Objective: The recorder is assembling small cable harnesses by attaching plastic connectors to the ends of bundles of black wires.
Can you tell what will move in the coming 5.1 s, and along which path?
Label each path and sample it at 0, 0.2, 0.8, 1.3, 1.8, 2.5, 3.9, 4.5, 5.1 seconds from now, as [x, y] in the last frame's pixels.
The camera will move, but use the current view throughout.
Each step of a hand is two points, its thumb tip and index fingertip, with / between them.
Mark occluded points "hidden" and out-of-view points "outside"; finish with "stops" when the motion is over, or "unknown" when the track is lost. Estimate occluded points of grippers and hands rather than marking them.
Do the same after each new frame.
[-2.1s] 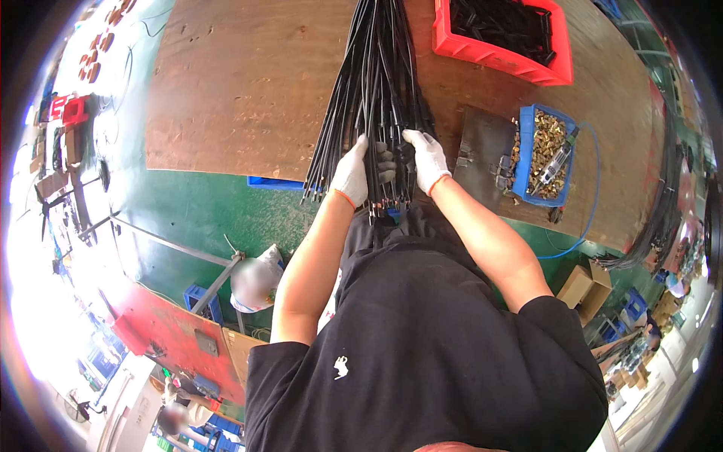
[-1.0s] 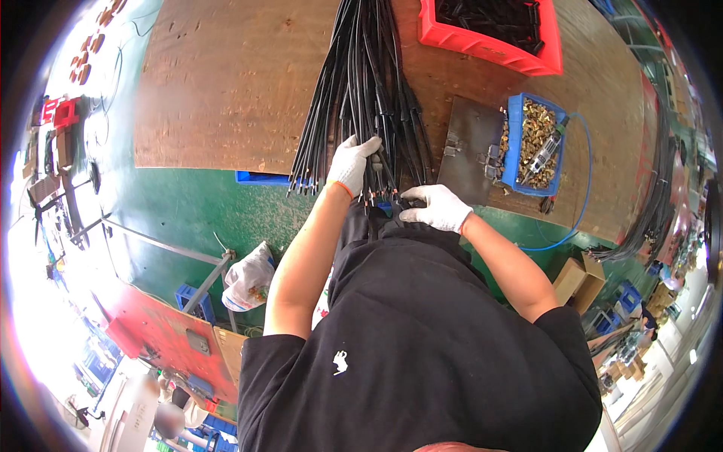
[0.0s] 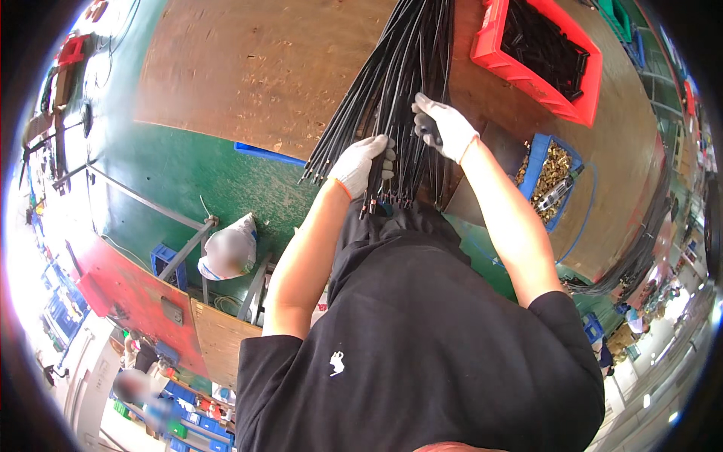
bundle of black wires: [398, 96] [400, 96] [405, 101] [408, 100] [399, 95] [407, 98] [409, 81] stops
handful of black plastic connectors: [430, 129] [436, 159] [427, 218] [431, 213] [435, 208] [441, 201] hidden hidden hidden
left hand: [383, 136]/[391, 146] [396, 143]/[394, 147] [419, 146]/[416, 148] [426, 148]/[422, 148] [388, 135]/[393, 145] [420, 145]/[418, 152] [384, 138]/[381, 150] stops
right hand: [419, 98]/[416, 111] [428, 138]/[418, 134] [425, 229]/[422, 208] [423, 226]/[422, 213] [414, 107]/[420, 100] [436, 210]/[434, 186] [502, 66]/[515, 61] [515, 38]/[515, 38] [519, 52]/[512, 41]

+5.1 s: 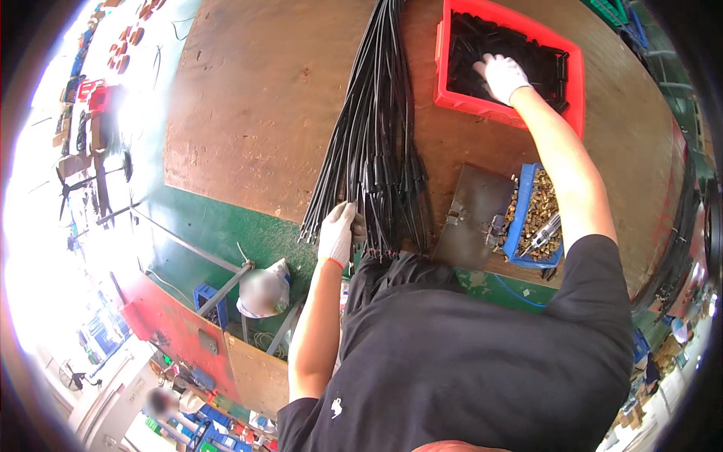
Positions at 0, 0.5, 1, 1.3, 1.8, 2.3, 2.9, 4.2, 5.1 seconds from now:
bundle of black wires: [375, 141] [371, 151] [367, 159] [368, 159] [370, 152] [363, 155] [366, 160] [368, 157] [375, 143]
handful of black plastic connectors: [483, 75] [430, 169] [420, 258] [420, 264] [387, 188] [398, 203] [419, 263] hidden hidden
left hand: [354, 204]/[360, 208] [359, 206]/[360, 209] [379, 198]/[381, 205] [382, 198]/[384, 203] [364, 196]/[370, 206] [367, 208]/[372, 217] [381, 198]/[389, 201] [350, 204]/[327, 188] [334, 192]/[331, 188]
right hand: [489, 78]/[481, 67] [420, 174]/[413, 166] [410, 273]/[412, 252] [410, 280]/[413, 257] [373, 195]/[378, 191] [393, 207]/[396, 200] [412, 278]/[414, 252] [389, 161]/[397, 154] [444, 214]/[443, 209]

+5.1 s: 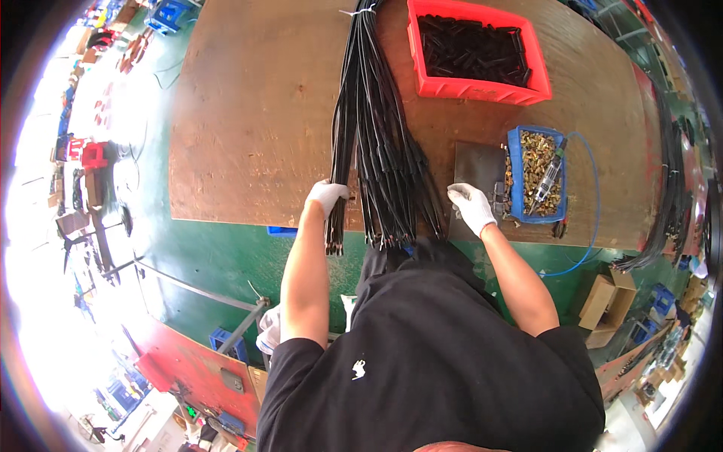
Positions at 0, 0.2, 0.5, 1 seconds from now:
left hand: [344, 192]/[340, 190] [357, 189]/[357, 188] [365, 191]/[364, 188] [363, 197]/[362, 195]
right hand: [449, 192]/[447, 190] [456, 186]/[453, 184] [484, 110]/[490, 100] [495, 64]/[517, 62]

